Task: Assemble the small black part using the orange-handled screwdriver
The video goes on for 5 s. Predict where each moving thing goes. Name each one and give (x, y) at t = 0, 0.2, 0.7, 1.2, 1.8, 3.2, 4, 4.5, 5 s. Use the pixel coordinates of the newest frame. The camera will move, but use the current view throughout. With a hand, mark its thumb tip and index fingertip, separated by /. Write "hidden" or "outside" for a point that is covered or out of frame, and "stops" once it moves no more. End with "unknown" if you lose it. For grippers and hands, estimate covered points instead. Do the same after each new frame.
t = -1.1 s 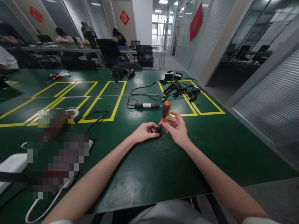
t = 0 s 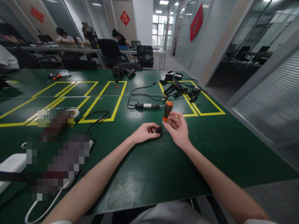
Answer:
orange-handled screwdriver: (167, 112) (166, 112) (170, 113) (168, 112) (165, 112) (152, 116) (149, 115) (152, 118) (150, 116)
left hand: (161, 136)/(160, 132) (161, 136)/(160, 131) (161, 136)/(160, 131) (161, 137)/(161, 130) (164, 118)/(166, 109) (159, 119)/(162, 110) (157, 117)/(162, 113) (158, 118)/(163, 115) (157, 115)/(166, 110)
right hand: (163, 123)/(168, 116) (163, 122)/(166, 118) (162, 124)/(162, 117) (163, 122)/(162, 118) (164, 122)/(167, 119) (154, 139)/(155, 133) stops

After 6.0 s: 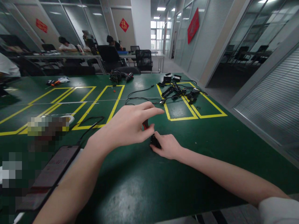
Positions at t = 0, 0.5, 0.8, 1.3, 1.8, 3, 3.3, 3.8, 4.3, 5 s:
left hand: (152, 125)/(163, 114) (152, 122)/(163, 113) (152, 122)/(162, 114) (151, 124)/(165, 113) (152, 124)/(164, 114) (152, 124)/(166, 115) (152, 124)/(167, 112) (155, 120)/(165, 115) (155, 122)/(170, 113) (154, 122)/(168, 114)

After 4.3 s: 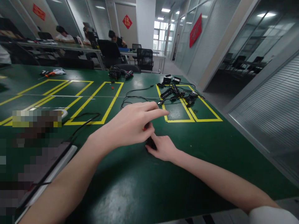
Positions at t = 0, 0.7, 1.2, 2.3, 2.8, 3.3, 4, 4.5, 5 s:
left hand: (154, 123)/(168, 115) (152, 123)/(166, 116) (151, 123)/(165, 117) (153, 123)/(160, 118) (150, 124)/(163, 115) (149, 122)/(160, 115) (149, 121)/(162, 121) (150, 121)/(160, 114) (151, 124)/(159, 117)

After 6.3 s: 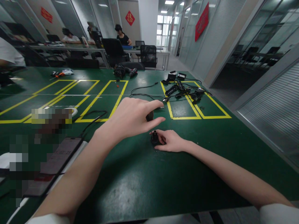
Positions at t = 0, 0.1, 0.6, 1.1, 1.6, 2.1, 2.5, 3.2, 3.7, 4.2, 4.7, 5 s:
orange-handled screwdriver: (149, 116) (151, 118) (151, 120) (151, 121) (152, 120) (151, 124) (153, 120) (153, 123) stops
left hand: (159, 119)/(161, 108) (159, 119)/(163, 109) (156, 117)/(166, 111) (156, 119)/(166, 115) (159, 117)/(166, 113) (158, 119)/(168, 115) (157, 117)/(166, 112) (158, 120)/(170, 114) (158, 119)/(171, 112) (157, 118)/(172, 111) stops
right hand: (156, 149)/(156, 141) (154, 148)/(157, 141) (152, 141)/(157, 140) (152, 143)/(156, 139) (154, 141)/(157, 137) stops

